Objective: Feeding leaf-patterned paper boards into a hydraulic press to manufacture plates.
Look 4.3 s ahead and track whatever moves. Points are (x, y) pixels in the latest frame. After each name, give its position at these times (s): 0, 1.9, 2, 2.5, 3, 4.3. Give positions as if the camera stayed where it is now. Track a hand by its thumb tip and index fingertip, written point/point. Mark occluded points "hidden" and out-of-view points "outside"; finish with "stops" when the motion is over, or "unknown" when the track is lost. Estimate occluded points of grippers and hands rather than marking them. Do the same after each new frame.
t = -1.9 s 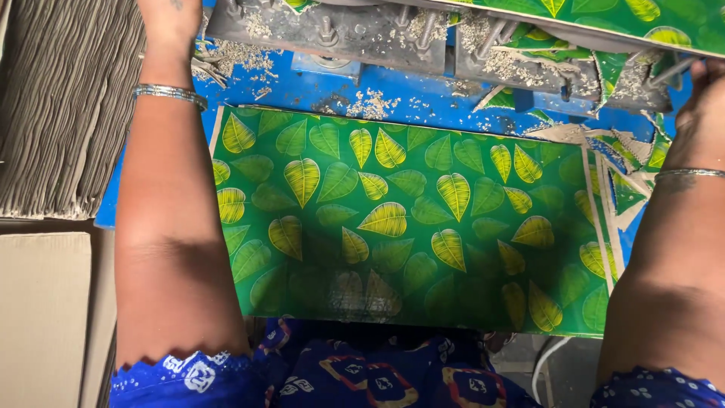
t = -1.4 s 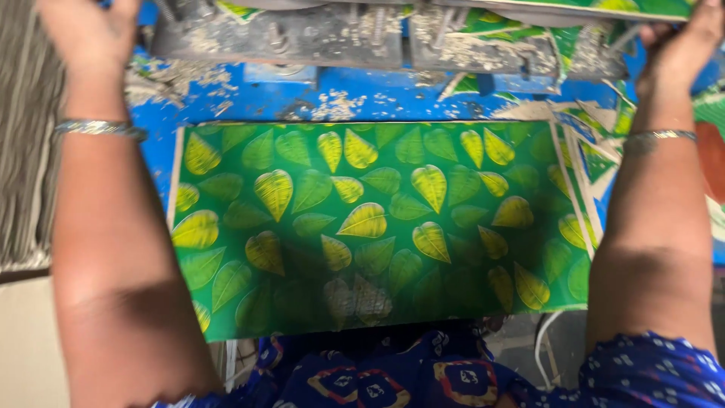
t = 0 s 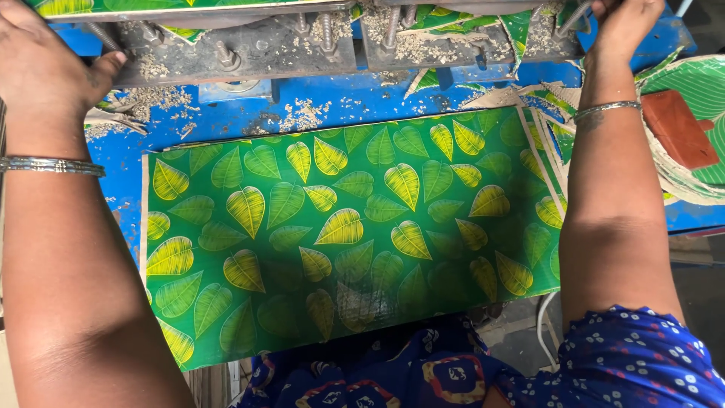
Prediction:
green leaf-patterned paper board: (357, 227) (357, 227) (357, 227) (339, 220) (343, 210) (341, 217)
right hand: outside (630, 44)/(633, 28) (576, 123)/(583, 115) (525, 228)/(542, 214) (523, 206)/(541, 206) (524, 214)/(537, 218)

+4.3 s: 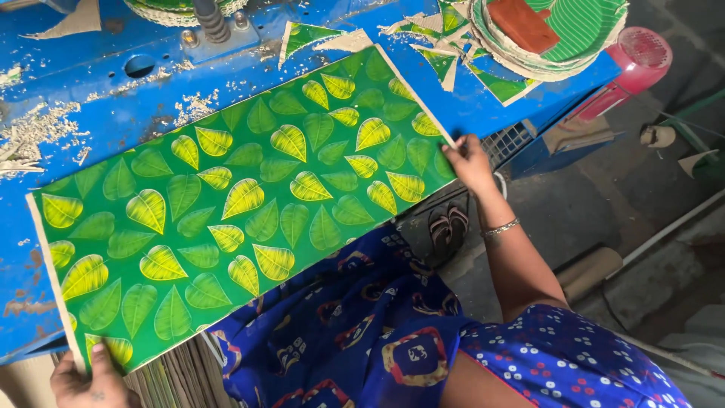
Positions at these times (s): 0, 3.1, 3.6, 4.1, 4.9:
green leaf-patterned paper board: (255, 202) hidden hidden hidden (276, 160)

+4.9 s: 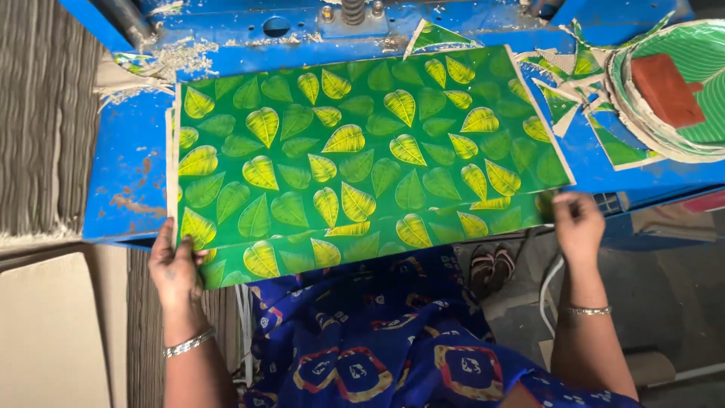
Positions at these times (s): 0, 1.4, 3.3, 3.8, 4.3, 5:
green leaf-patterned paper board: (362, 145) (348, 124) outside outside outside outside
left hand: (186, 239)/(171, 219) outside unknown
right hand: (557, 198)/(565, 195) outside/(722, 42) outside outside outside outside

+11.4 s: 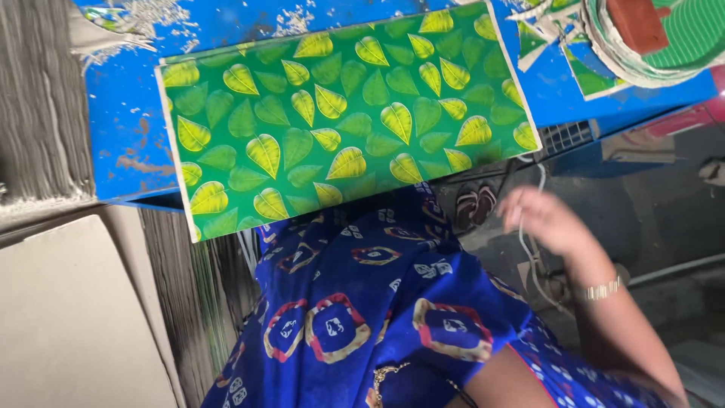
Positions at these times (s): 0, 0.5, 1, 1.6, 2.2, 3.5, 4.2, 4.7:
green leaf-patterned paper board: (346, 113) (357, 140) (341, 138) (336, 156) (333, 148) (291, 79) (290, 93) (292, 85)
right hand: (514, 225)/(514, 226) (533, 157)/(543, 153) (529, 155)/(544, 163) (557, 143)/(554, 117) (656, 143)/(628, 110) outside (717, 112)/(667, 25) outside/(677, 17)

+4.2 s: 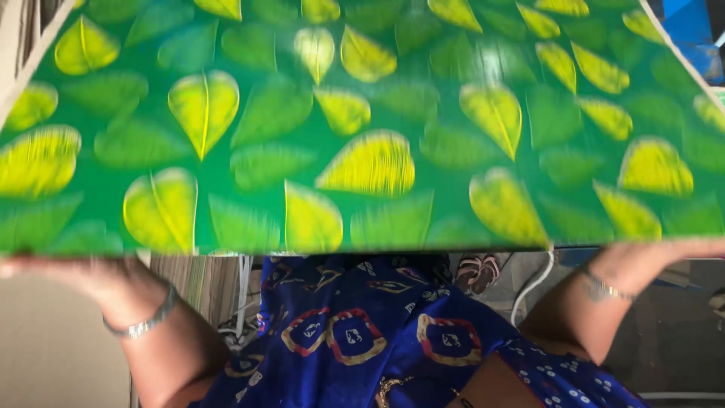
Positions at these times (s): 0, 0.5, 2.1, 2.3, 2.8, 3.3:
green leaf-patterned paper board: (357, 102) (363, 96) outside outside outside outside
left hand: (9, 267)/(11, 178) (15, 236)/(17, 162) unknown
right hand: outside/(712, 132) outside/(720, 128) outside outside outside outside

